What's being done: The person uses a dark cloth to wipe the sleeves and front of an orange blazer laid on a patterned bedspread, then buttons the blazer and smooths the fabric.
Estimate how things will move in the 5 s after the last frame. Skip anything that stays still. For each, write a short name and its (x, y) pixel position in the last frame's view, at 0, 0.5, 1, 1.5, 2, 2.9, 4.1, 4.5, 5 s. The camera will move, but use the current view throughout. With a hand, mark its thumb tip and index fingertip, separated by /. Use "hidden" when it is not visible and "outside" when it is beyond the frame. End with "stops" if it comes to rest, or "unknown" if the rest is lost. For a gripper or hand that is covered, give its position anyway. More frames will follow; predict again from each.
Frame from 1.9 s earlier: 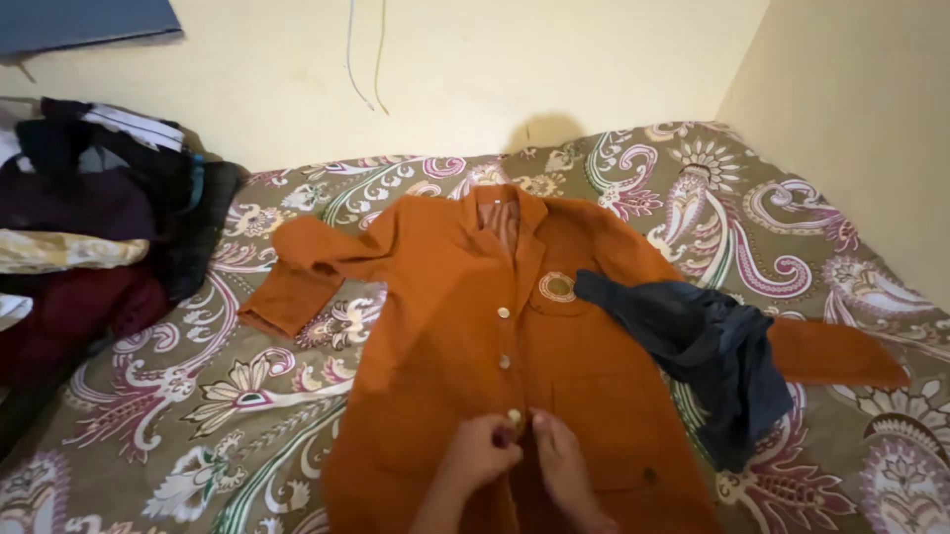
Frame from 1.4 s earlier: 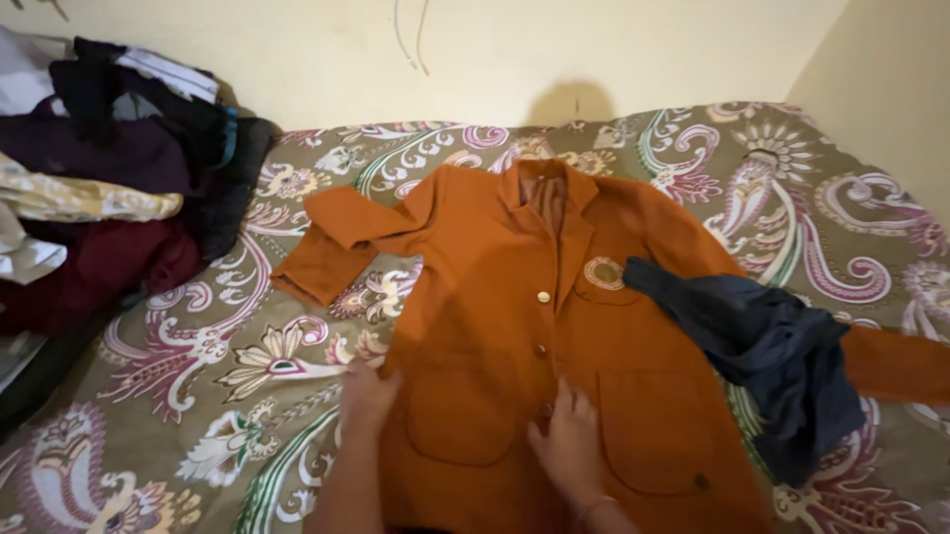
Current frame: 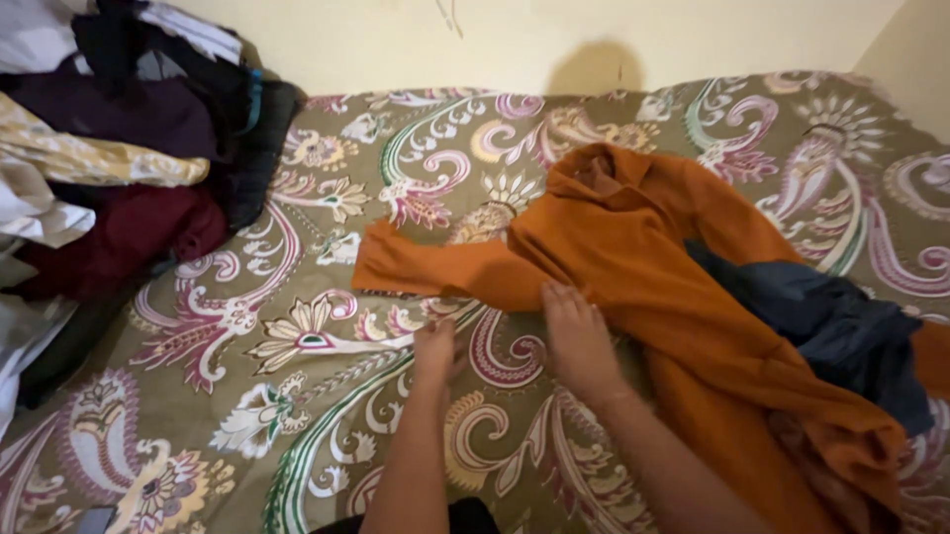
orange blazer: (690, 297) (695, 292) (690, 302) (692, 299) (664, 293) (670, 288) (637, 285) (617, 303) (652, 299)
left hand: (451, 321)/(450, 323) (430, 291)/(443, 299) (360, 291)/(363, 296) (428, 279)/(431, 276) (242, 402)/(245, 380) (356, 443)/(340, 361) (189, 449)/(162, 468) (139, 472)/(80, 481) (303, 451)/(300, 400)
right hand: (556, 326)/(545, 283) (607, 290)/(600, 270) (526, 348)/(549, 286) (544, 367)/(524, 329) (480, 397)/(472, 341) (518, 250)/(534, 264) (442, 358)/(432, 328) (394, 356)/(397, 313) (411, 342)/(416, 298)

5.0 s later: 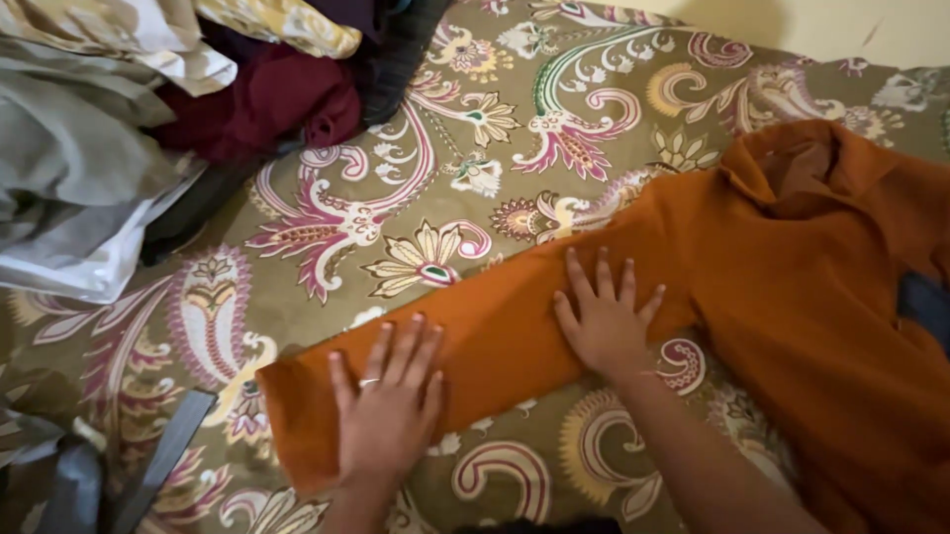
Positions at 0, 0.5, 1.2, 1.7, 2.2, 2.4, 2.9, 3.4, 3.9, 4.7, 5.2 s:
dark grey cloth: (926, 306) (926, 306) (926, 306) outside outside outside outside (738, 334) (570, 338) (574, 355) (502, 333)
left hand: (433, 385)/(440, 330) (454, 361)/(447, 309) outside outside outside outside outside (720, 252)/(616, 223) (377, 406)/(365, 354) (305, 437)/(276, 380) (300, 442)/(270, 382)
right hand: (556, 297)/(573, 250) (566, 297)/(580, 251) outside outside outside outside outside (814, 367)/(893, 186) (571, 306)/(608, 205) (559, 333)/(551, 265) (505, 290)/(502, 221)

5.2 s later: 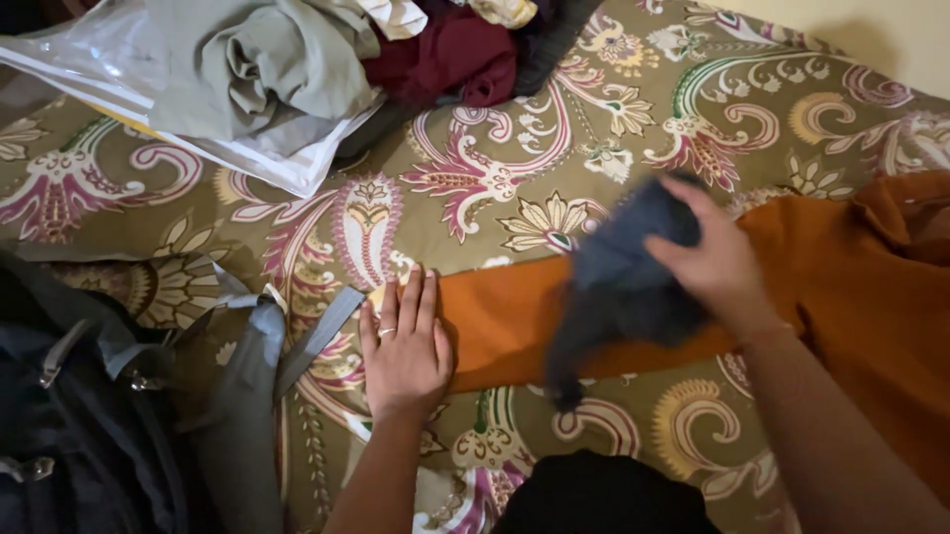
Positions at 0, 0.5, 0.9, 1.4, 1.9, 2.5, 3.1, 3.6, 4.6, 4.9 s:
dark grey cloth: (631, 282) (474, 345) (637, 287) (562, 292) (469, 299) (534, 312) (605, 286) (443, 235) (692, 295) (609, 304)
left hand: (438, 327)/(427, 273) (448, 356)/(431, 295) (441, 324)/(432, 273) (634, 313)/(591, 207) (453, 320)/(464, 290) (518, 336)/(538, 319) (585, 317)/(604, 299) (434, 266)/(436, 230) (632, 248)/(622, 205) (545, 309)/(539, 253)
right hand: (650, 241)/(662, 182) (502, 335)/(469, 268) (651, 271)/(652, 211) (637, 278)/(633, 255) (659, 280)/(653, 261) (645, 280)/(642, 264) (646, 285)/(651, 265) (632, 282)/(639, 266) (673, 245)/(651, 217) (558, 337)/(576, 253)

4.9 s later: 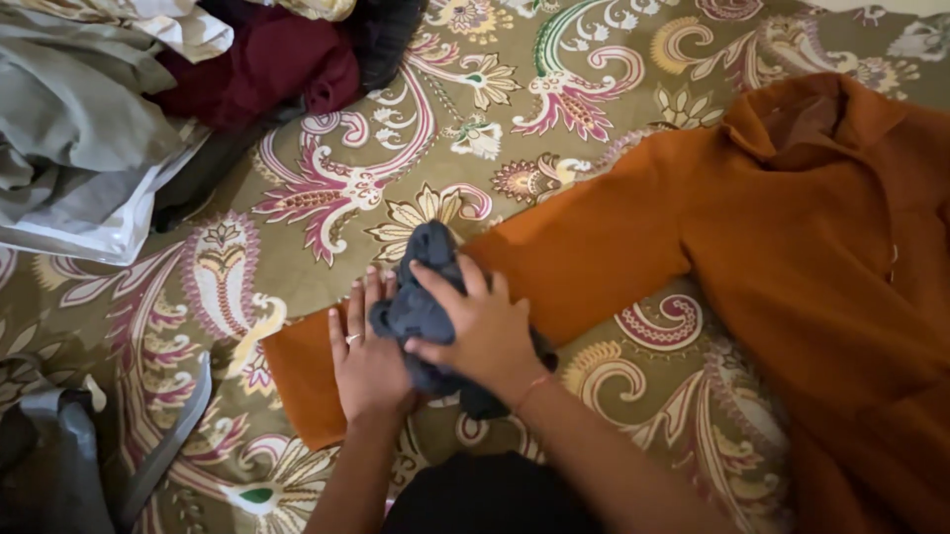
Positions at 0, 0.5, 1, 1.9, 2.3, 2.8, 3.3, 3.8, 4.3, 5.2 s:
dark grey cloth: (442, 319) (686, 242) (514, 299) (556, 252) (547, 279) (472, 290) (667, 200) (676, 227) (468, 305) (541, 285)
left hand: (412, 330)/(387, 275) (408, 325)/(389, 274) (406, 330)/(387, 271) (407, 324)/(384, 272) (404, 325)/(380, 273) (403, 325)/(382, 273) (400, 322)/(376, 272) (399, 325)/(373, 273) (399, 325)/(378, 273) (379, 343)/(332, 290)
right hand: (424, 358)/(416, 268) (686, 225)/(709, 171) (535, 301)/(514, 249) (553, 247)/(553, 210) (559, 289)/(539, 242) (480, 314)/(446, 271) (648, 219)/(647, 164) (692, 238)/(680, 196) (482, 342)/(435, 304) (567, 311)/(540, 271)

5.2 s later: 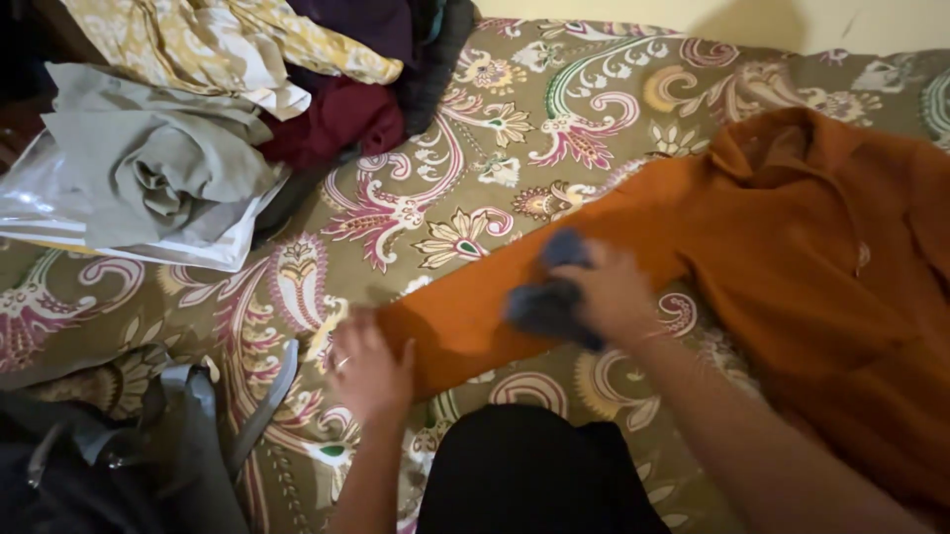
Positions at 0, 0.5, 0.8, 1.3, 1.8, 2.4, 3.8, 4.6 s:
orange blazer: (831, 282) (861, 298) (877, 291) (846, 331) (816, 311) (734, 326) (740, 276) (760, 280)
dark grey cloth: (557, 294) (604, 309) (640, 310) (828, 319) (907, 363) (645, 351) (879, 401) (879, 401)
left hand: (420, 337)/(382, 291) (390, 277)/(383, 275) (412, 257)/(363, 253) (730, 298)/(673, 282) (797, 322)/(709, 297) (626, 287)/(581, 247) (842, 265)/(821, 257) (946, 289)/(892, 292)
right hand: (578, 308)/(554, 275) (622, 325)/(620, 276) (661, 302)/(674, 257) (883, 305)/outside outside (705, 340)/(740, 305) outside outside

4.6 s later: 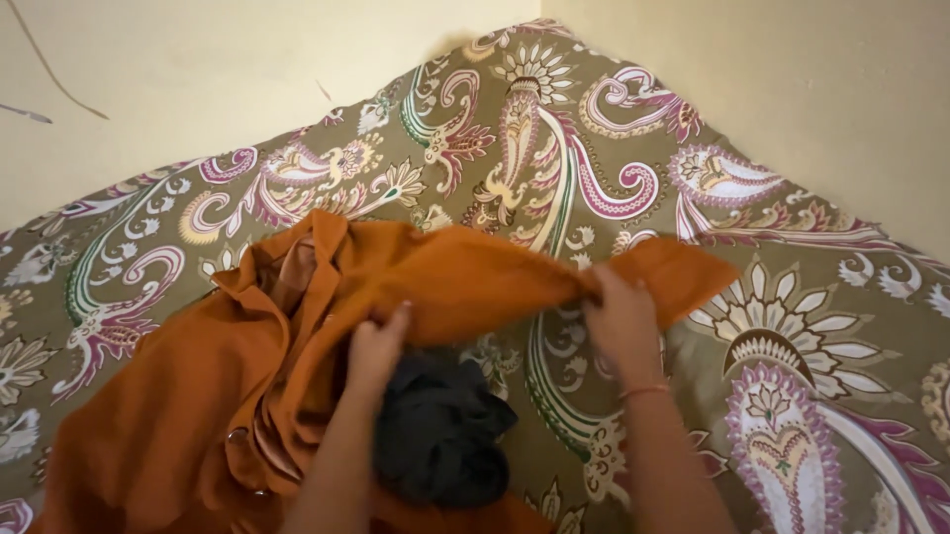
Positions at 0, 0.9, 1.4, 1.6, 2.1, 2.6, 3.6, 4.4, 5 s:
orange blazer: (267, 415) (256, 413) (300, 376) (292, 390) (292, 362) (290, 340) (314, 347) (306, 324) (305, 341)
left hand: (398, 304)/(390, 320) (462, 233)/(483, 207) (720, 322)/(667, 281) (688, 344)/(689, 296) (424, 267)/(434, 240) (429, 254)/(443, 226) (416, 227)/(418, 226) (446, 221)/(435, 202) (525, 277)/(518, 242)
right hand: (582, 307)/(581, 278) (750, 264)/(777, 237) (772, 247)/(839, 248) (726, 235)/(740, 234) (618, 290)/(631, 286) (630, 280)/(647, 261) (642, 276)/(650, 277) (636, 257)/(666, 248) (543, 301)/(552, 273)

